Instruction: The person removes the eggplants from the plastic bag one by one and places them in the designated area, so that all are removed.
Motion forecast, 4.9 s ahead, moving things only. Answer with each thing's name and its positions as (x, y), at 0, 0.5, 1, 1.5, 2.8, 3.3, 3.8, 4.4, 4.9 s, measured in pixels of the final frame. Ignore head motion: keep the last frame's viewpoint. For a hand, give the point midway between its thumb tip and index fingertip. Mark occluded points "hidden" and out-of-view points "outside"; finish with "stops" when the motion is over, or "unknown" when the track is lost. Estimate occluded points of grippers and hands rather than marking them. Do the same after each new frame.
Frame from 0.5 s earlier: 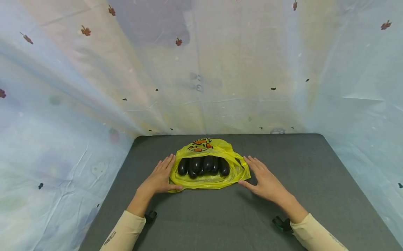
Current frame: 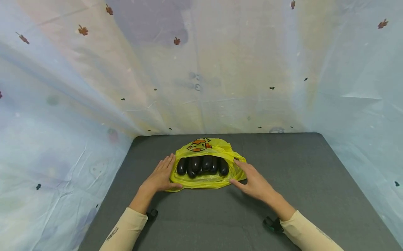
dark purple eggplant: (223, 167) (223, 167) (223, 167) (224, 166) (225, 166) (228, 166) (230, 166) (233, 167) (237, 167)
right hand: (230, 172) (225, 171) (223, 171) (222, 170) (223, 169) (226, 170) (230, 170) (235, 171) (240, 173)

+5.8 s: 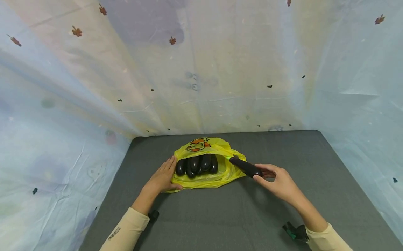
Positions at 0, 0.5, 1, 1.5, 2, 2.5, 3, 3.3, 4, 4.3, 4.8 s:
dark purple eggplant: (246, 167) (252, 164) (255, 161) (256, 158) (253, 162) (251, 166) stops
right hand: (253, 173) (259, 169) (262, 166) (261, 164) (256, 167) (254, 172) (252, 174) (250, 176) (252, 174) (253, 172) (250, 169)

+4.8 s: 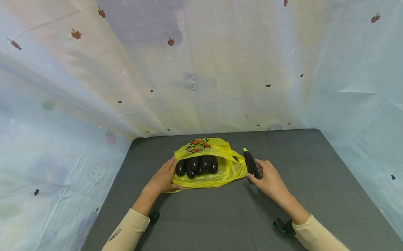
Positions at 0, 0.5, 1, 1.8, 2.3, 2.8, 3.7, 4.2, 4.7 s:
right hand: (249, 169) (238, 169) (226, 171) (213, 173) (209, 171) (205, 167) (203, 164) stops

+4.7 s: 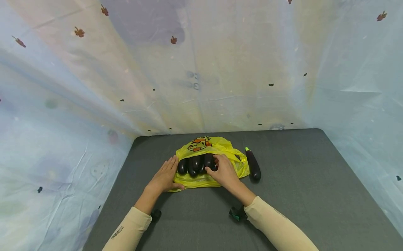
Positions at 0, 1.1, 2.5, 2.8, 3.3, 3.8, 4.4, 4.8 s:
dark purple eggplant: (210, 161) (216, 160) (232, 165) (236, 164) (243, 161) (253, 157) (263, 157) (265, 158)
right hand: (206, 163) (217, 163) (238, 170) (243, 170) (251, 167) (261, 163) (268, 163) (271, 164)

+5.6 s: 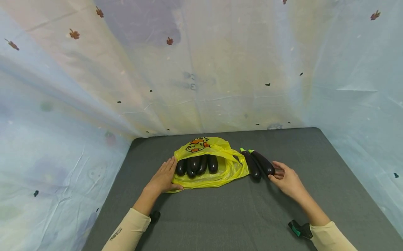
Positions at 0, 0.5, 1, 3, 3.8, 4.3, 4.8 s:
right hand: (269, 170) (267, 173) (265, 174) (244, 169) (228, 173) (221, 172) (217, 170)

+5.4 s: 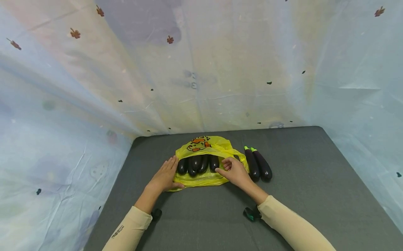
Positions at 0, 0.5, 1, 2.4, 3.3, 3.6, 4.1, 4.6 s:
dark purple eggplant: (214, 163) (214, 162) (214, 163) (218, 162) (221, 163) (223, 163) (225, 163) (228, 166)
right hand: (216, 167) (214, 167) (213, 168) (216, 166) (222, 166) (224, 166) (228, 168) (233, 170)

